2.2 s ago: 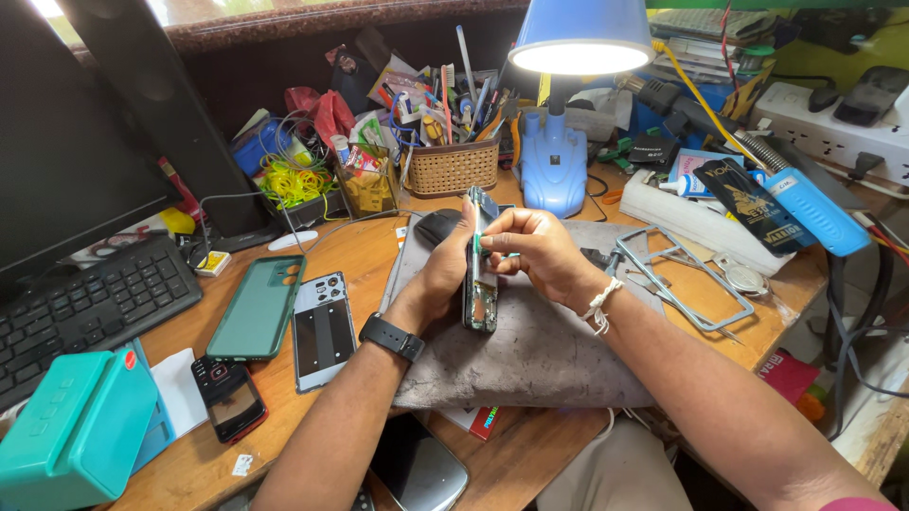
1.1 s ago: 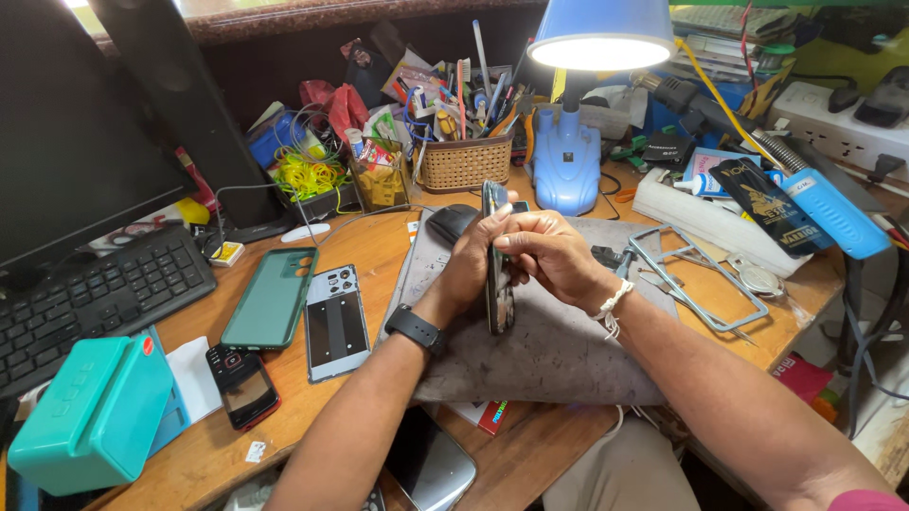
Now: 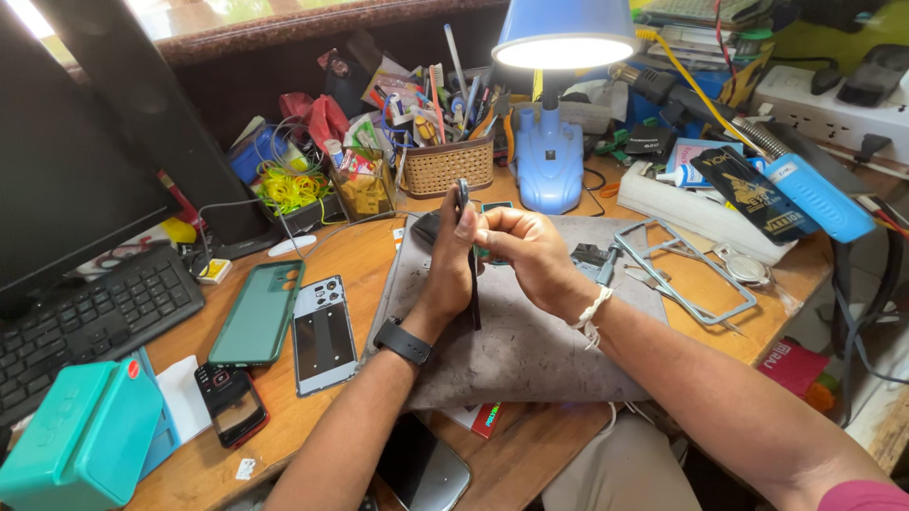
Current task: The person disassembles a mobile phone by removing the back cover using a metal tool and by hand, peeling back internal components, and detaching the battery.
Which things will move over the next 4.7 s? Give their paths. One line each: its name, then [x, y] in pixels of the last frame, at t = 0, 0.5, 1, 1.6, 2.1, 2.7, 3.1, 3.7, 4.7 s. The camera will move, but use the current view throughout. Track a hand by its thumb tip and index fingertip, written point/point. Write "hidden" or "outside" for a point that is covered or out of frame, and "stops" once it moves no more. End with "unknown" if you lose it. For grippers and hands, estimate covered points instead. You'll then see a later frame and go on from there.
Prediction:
opened smartphone chassis: [469, 255] [471, 257] [475, 251] [459, 251] [445, 246] [442, 236] [438, 233] [426, 237] [478, 264]
left hand: [464, 217]/[456, 187] [462, 225]/[452, 188] [487, 224]/[455, 190] [468, 213]/[477, 210] [423, 213]/[435, 197] [441, 215]/[412, 182] [453, 215]/[399, 183] [456, 209]/[392, 178] [469, 231]/[498, 267]
right hand: [480, 232]/[474, 233] [484, 228]/[478, 230] [492, 223]/[487, 229] [479, 235]/[476, 179] [462, 264]/[457, 255] [463, 252]/[465, 260] [470, 251]/[474, 256] [459, 269]/[447, 254] [475, 247]/[470, 263]

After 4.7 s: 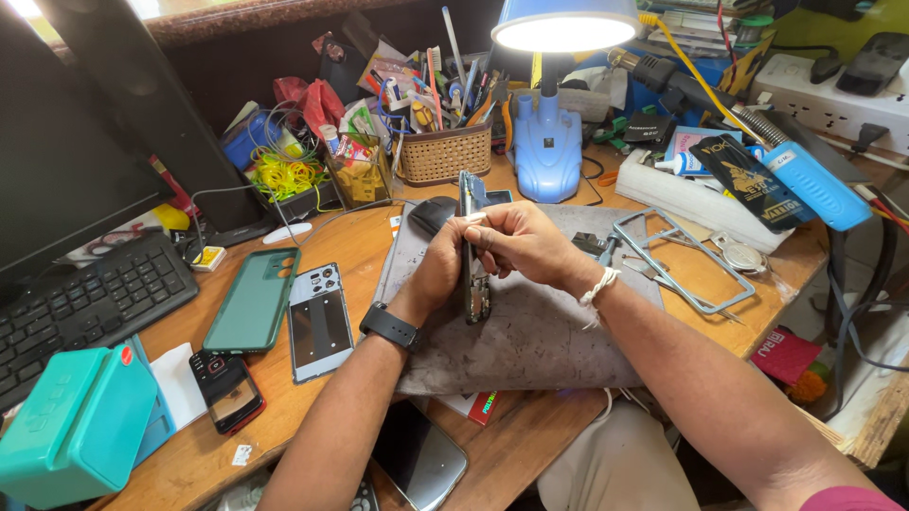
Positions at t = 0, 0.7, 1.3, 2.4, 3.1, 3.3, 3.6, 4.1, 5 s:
left hand: [465, 215]/[493, 252] [470, 211]/[471, 170] [455, 219]/[467, 182] [460, 223]/[484, 196] [475, 245]/[498, 231] [476, 238]/[487, 198] [475, 250]/[504, 237] [470, 253]/[492, 181] [469, 257]/[482, 183]
right hand: [470, 230]/[465, 247] [461, 253]/[480, 261] [458, 242]/[466, 262] [467, 238]/[486, 258] [481, 208]/[483, 244] [476, 219]/[486, 252] [484, 225]/[493, 250] [489, 231]/[500, 257] [494, 233]/[515, 259]

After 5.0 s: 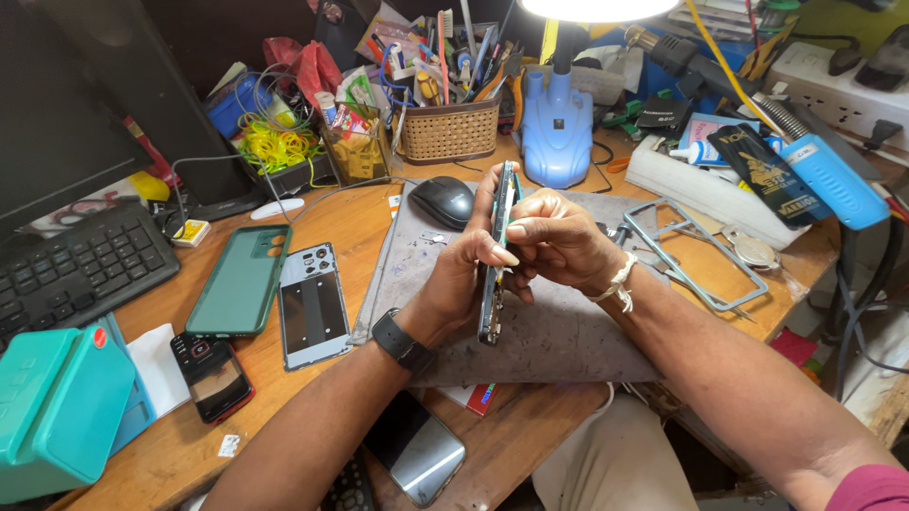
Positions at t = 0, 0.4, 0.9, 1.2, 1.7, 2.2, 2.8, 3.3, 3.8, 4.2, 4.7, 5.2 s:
opened smartphone chassis: [498, 253] [499, 256] [501, 258] [506, 261] [505, 261] [505, 262] [481, 225] [454, 230] [455, 227] [460, 227] [473, 225] [448, 219]
silver phone battery with yellow edge: hidden hidden hidden hidden hidden hidden [540, 195] [520, 215] [510, 216] [505, 201] [526, 212] [624, 142]
left hand: [492, 249]/[505, 166] [496, 257]/[504, 169] [495, 260]/[501, 171] [503, 271]/[502, 170] [501, 269]/[506, 171] [502, 268]/[507, 170] [459, 211]/[458, 214] [434, 196]/[456, 188] [425, 190]/[456, 184] [426, 195]/[457, 181] [435, 191]/[463, 188] [408, 190]/[445, 181]
right hand: [519, 223]/[539, 252] [524, 228]/[545, 256] [530, 233]/[545, 258] [535, 237]/[549, 260] [533, 233]/[549, 260] [536, 236]/[549, 260] [570, 182]/[572, 203] [534, 170]/[547, 182] [514, 194]/[514, 179] [488, 222]/[498, 164] [525, 195]/[491, 171] [633, 138]/[634, 117]

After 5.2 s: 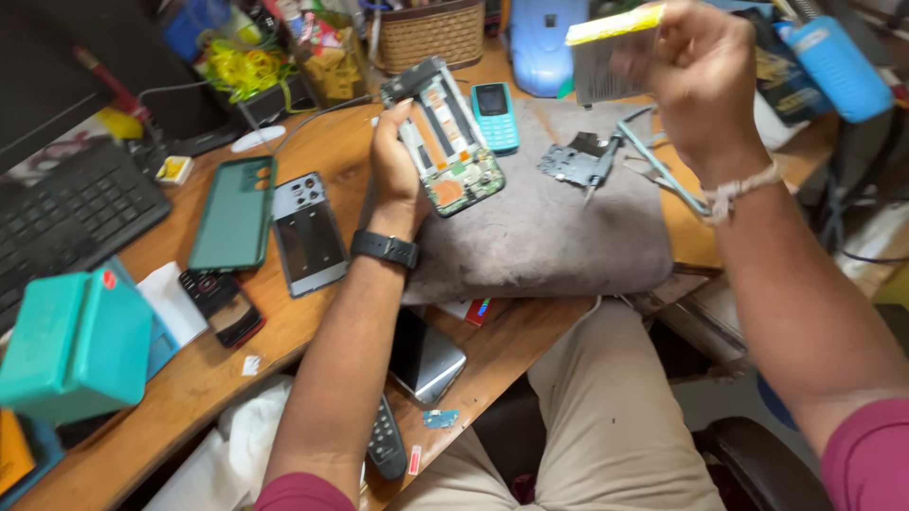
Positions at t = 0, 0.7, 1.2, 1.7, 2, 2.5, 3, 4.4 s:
opened smartphone chassis: [442, 138] [464, 151] [458, 139] [470, 105] [490, 111] [480, 163] [449, 129] [474, 122]
silver phone battery with yellow edge: [615, 57] [616, 245] [643, 238] stops
left hand: [401, 107]/[438, 96] [428, 113]/[448, 115] [421, 100]/[446, 103] [386, 77]/[441, 68] [386, 85]/[483, 94] [429, 101]/[521, 129] [403, 93]/[458, 90] [519, 133]/[475, 88]
right hand: [632, 48]/[635, 23] [608, 248]/[619, 227] [488, 123]/[483, 104] [504, 125]/[499, 93] [533, 96]/[541, 46] [501, 107]/[515, 72] [450, 151]/[454, 125] [499, 126]/[493, 142]

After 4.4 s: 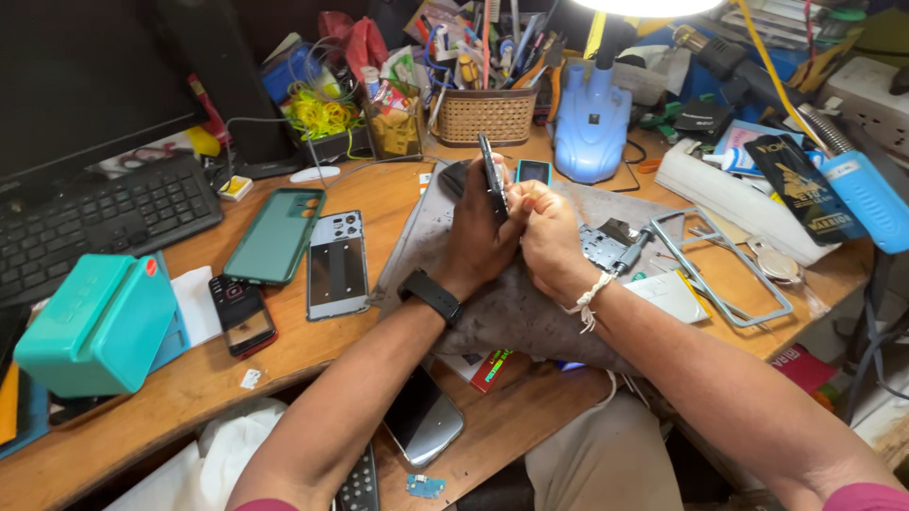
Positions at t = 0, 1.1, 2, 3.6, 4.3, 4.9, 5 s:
opened smartphone chassis: [494, 185] [486, 192] [475, 180] [492, 204] [487, 190] [492, 194] [500, 192]
left hand: [532, 197]/[498, 155] [502, 189]/[482, 153] [458, 164]/[487, 152] [264, 423]/[242, 403] [477, 217]/[497, 180] [474, 215]/[466, 204] [484, 216]/[474, 209]
right hand: [519, 193]/[511, 206] [494, 209]/[499, 209] [501, 202]/[502, 194] [492, 237]/[526, 215] [509, 243]/[535, 133] [513, 235]/[524, 148] [521, 236]/[534, 157]

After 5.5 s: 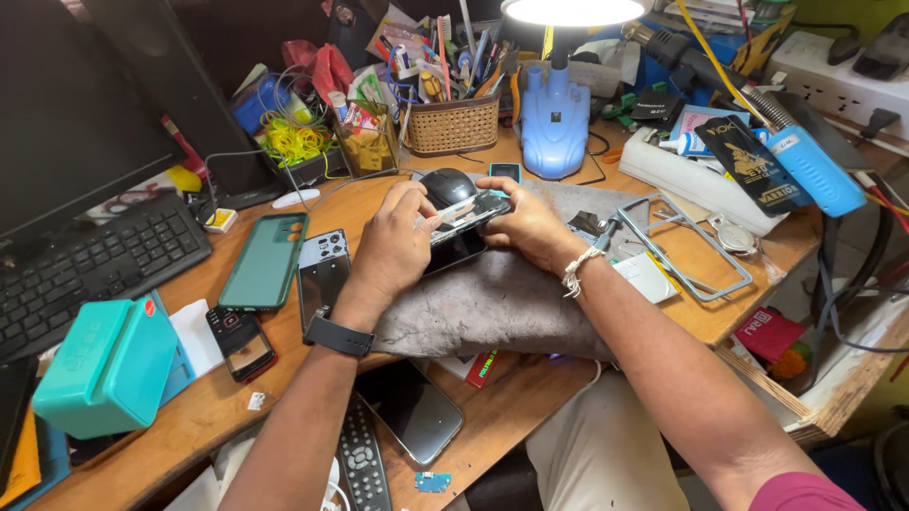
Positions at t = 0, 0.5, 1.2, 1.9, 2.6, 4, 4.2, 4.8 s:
opened smartphone chassis: [462, 220] [444, 233] [465, 190] [497, 185] [493, 193] [490, 198] [494, 191] [493, 187]
left hand: [434, 220]/[426, 211] [424, 242]/[417, 236] [483, 236]/[440, 161] [523, 183]/[505, 175] [510, 187]/[498, 189] [512, 182]/[495, 185] [513, 178]/[497, 174] [500, 174]/[489, 166]
right hand: [482, 225]/[477, 186] [492, 199]/[475, 197] [518, 166]/[501, 155] [558, 151]/[481, 160] [536, 157]/[484, 170] [545, 160]/[481, 177] [543, 161]/[490, 170] [541, 159]/[492, 168]

